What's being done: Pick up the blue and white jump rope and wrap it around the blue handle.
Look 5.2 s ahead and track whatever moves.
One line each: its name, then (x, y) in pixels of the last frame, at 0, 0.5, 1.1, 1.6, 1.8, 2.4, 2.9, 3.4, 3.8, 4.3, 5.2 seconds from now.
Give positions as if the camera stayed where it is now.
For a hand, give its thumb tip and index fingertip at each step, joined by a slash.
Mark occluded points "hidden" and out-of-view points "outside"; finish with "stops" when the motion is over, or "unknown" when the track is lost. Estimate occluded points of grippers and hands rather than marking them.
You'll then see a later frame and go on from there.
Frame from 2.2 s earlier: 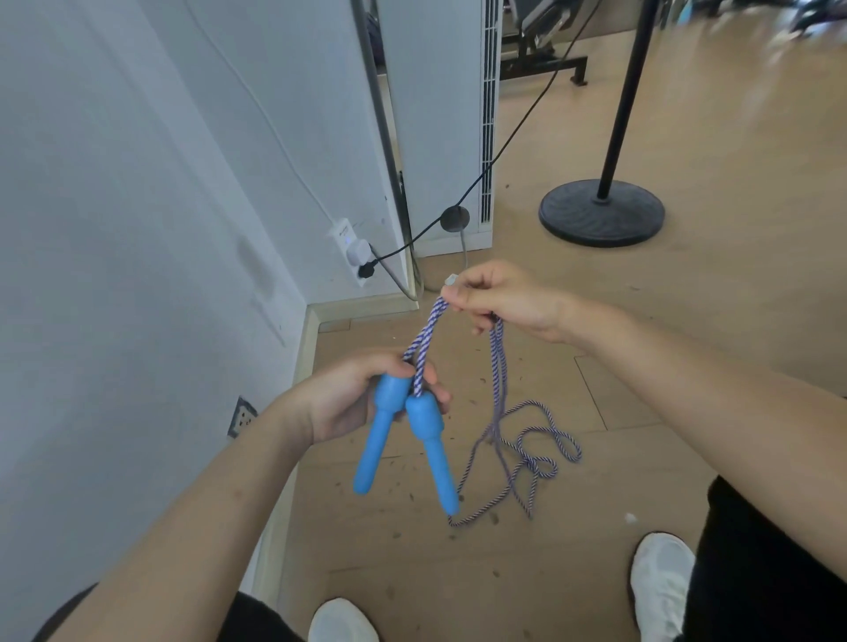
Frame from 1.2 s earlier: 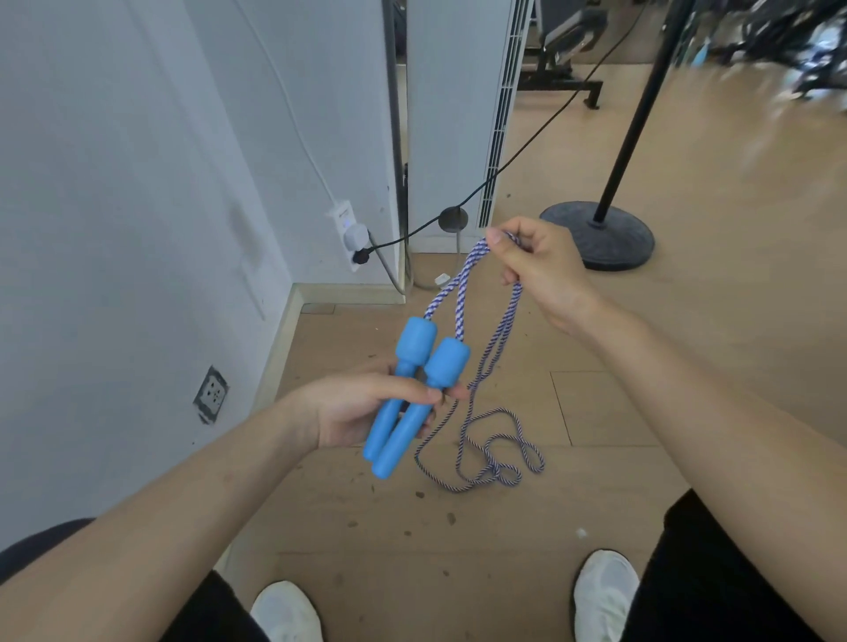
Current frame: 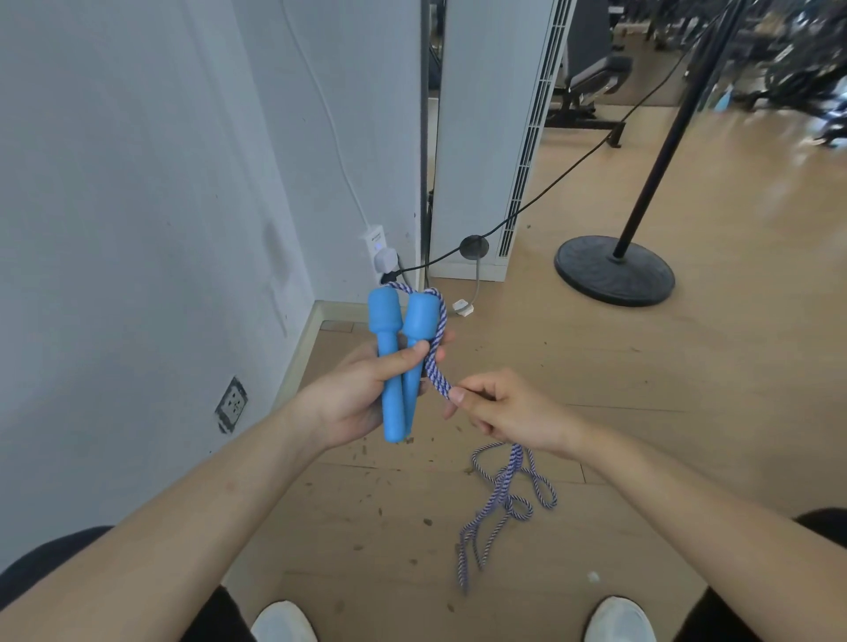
blue and white jump rope with blue handles: (413, 339) (402, 382) (457, 440) (460, 432) (438, 393) (382, 347) (456, 432) (460, 438) (447, 415) (437, 401) (499, 296)
left hand: (429, 345)/(451, 334) (428, 397)/(402, 411) (447, 465)/(420, 455) (479, 481)/(426, 453) (457, 426)/(402, 429) (411, 364)/(363, 373) (460, 468)/(425, 426) (480, 475)/(415, 442) (467, 441)/(415, 433) (465, 430)/(436, 429) (478, 376)/(484, 345)
right hand: (453, 390)/(447, 415) (489, 382)/(491, 383) (446, 387)/(443, 385) (450, 389)/(449, 390) (458, 386)/(455, 400) (453, 433)/(488, 442) (458, 415)/(465, 412) (446, 402)/(455, 401) (452, 392)/(439, 382) (444, 456)/(424, 373) (495, 321)/(512, 275)

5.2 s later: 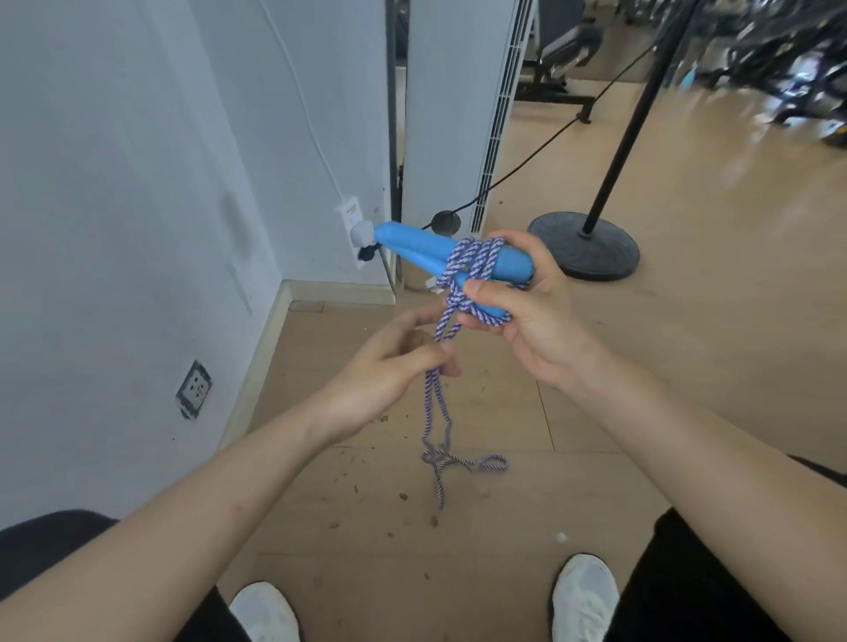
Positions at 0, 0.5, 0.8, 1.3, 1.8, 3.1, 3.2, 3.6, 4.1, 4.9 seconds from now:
blue and white jump rope with blue handles: (467, 266) (475, 320) (458, 372) (490, 321) (479, 297) (467, 277) (471, 277) (451, 350) (432, 356) (420, 333)
left hand: (447, 348)/(454, 317) (431, 342)/(419, 344) (423, 335)/(416, 340) (384, 315)/(402, 312) (421, 381)/(405, 386) (411, 344)/(419, 341) (419, 360)/(406, 379) (422, 333)/(407, 338) (400, 323)/(425, 314) (418, 323)/(425, 313)
right hand: (464, 292)/(481, 244) (484, 345)/(477, 293) (481, 392)/(453, 340) (513, 343)/(476, 287) (482, 310)/(491, 274) (483, 301)/(488, 256) (483, 301)/(497, 257) (474, 364)/(456, 314) (457, 372)/(439, 318) (439, 333)/(437, 303)

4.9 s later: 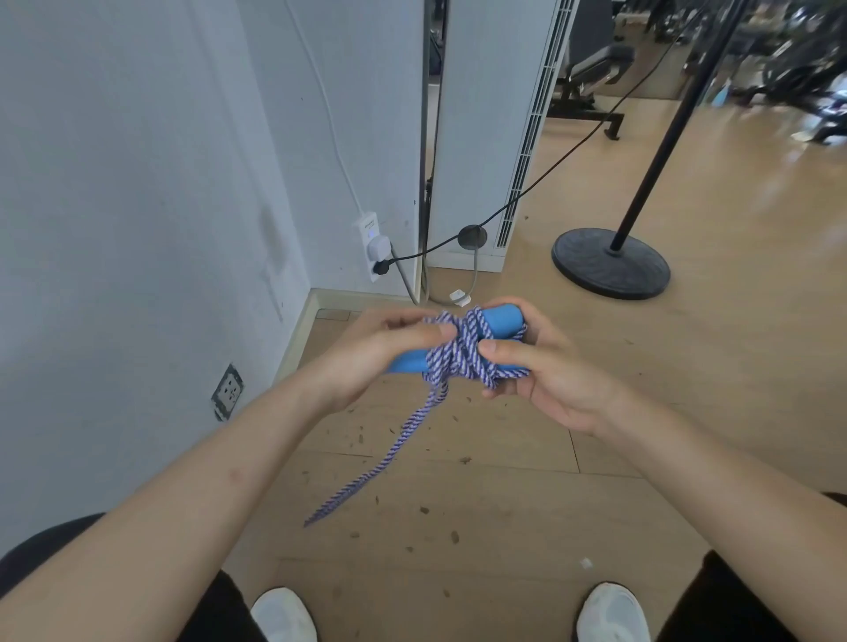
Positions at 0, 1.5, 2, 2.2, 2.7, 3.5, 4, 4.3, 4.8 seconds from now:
blue and white jump rope with blue handles: (459, 349) (524, 285) (491, 366) (485, 377) (539, 269) (476, 347) (464, 370) (462, 351) (478, 351)
left hand: (459, 340)/(464, 330) (443, 368)/(458, 315) (415, 321)/(419, 311) (405, 299)/(407, 292) (418, 324)/(438, 293) (462, 345)/(449, 351) (460, 353)/(448, 349) (458, 330)/(444, 335) (458, 322)/(440, 336)
right hand: (479, 350)/(474, 319) (528, 297)/(564, 261) (514, 365)/(503, 322) (519, 371)/(490, 337) (548, 280)/(523, 272) (475, 363)/(478, 301) (478, 366)/(478, 315) (436, 387)/(479, 284) (460, 351)/(475, 316)

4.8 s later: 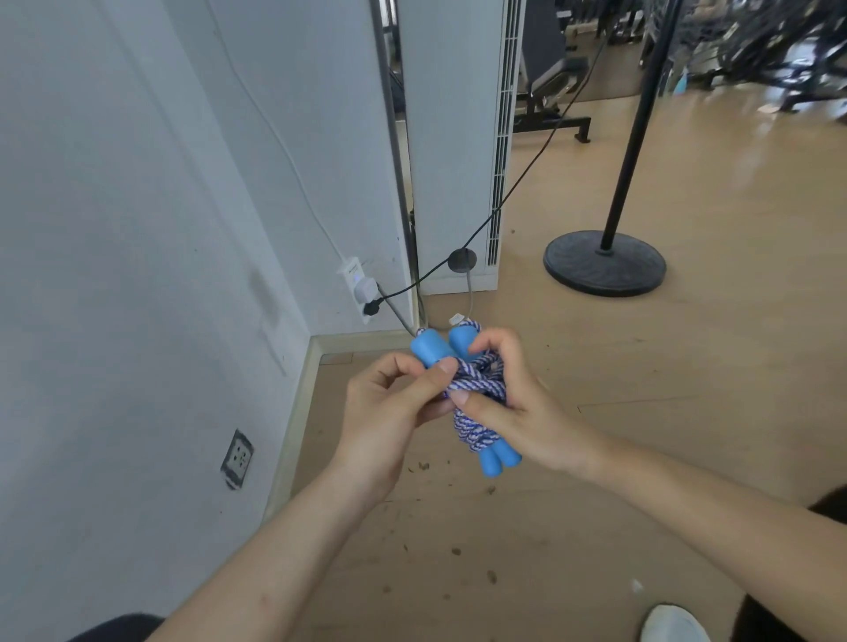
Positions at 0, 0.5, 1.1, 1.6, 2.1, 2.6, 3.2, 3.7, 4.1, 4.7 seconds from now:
blue and white jump rope with blue handles: (474, 390) (460, 387) (451, 408) (438, 401) (461, 408) (438, 389) (424, 371) (438, 382) (442, 382) (445, 395)
left hand: (449, 364)/(433, 381) (430, 350)/(456, 355) (454, 375)/(436, 358) (432, 365)/(418, 356) (458, 376)/(448, 367) (430, 362)/(420, 339) (402, 343)/(389, 330) (422, 351)/(406, 336) (436, 355)/(426, 331) (430, 365)/(440, 340)
right hand: (455, 393)/(465, 354) (466, 373)/(464, 372) (472, 356)/(459, 360) (469, 354)/(454, 372) (511, 295)/(501, 317) (473, 344)/(464, 355) (495, 318)/(489, 333) (481, 329)/(472, 348) (464, 353)/(458, 368) (455, 379)/(456, 378)

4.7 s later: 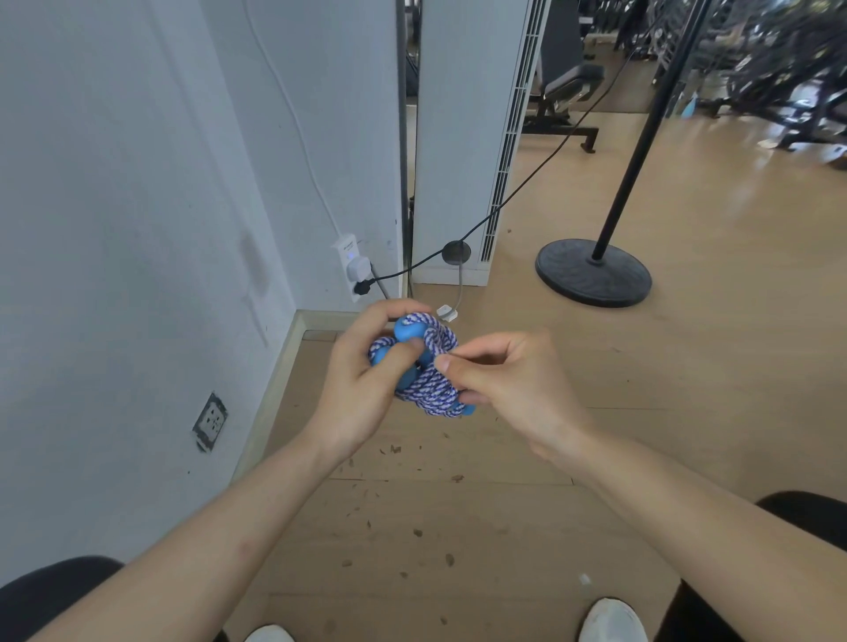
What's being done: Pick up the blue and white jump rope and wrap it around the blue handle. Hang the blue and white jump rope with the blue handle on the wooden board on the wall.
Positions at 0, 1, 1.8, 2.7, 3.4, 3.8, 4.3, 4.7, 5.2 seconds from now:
blue and white jump rope with blue handles: (427, 373) (429, 390) (436, 421) (432, 420) (424, 418) (383, 403) (259, 246) outside outside
left hand: (415, 343)/(429, 320) (428, 351)/(431, 339) (439, 371)/(439, 354) (430, 393)/(425, 375) (441, 364)/(432, 361) (363, 337)/(363, 344) (179, 114)/(186, 118) outside outside
right hand: (439, 359)/(439, 359) (446, 351)/(451, 347) (453, 363)/(450, 357) (488, 316)/(486, 324) (434, 361)/(431, 343) (388, 348)/(385, 333) (233, 159)/(222, 146) outside outside

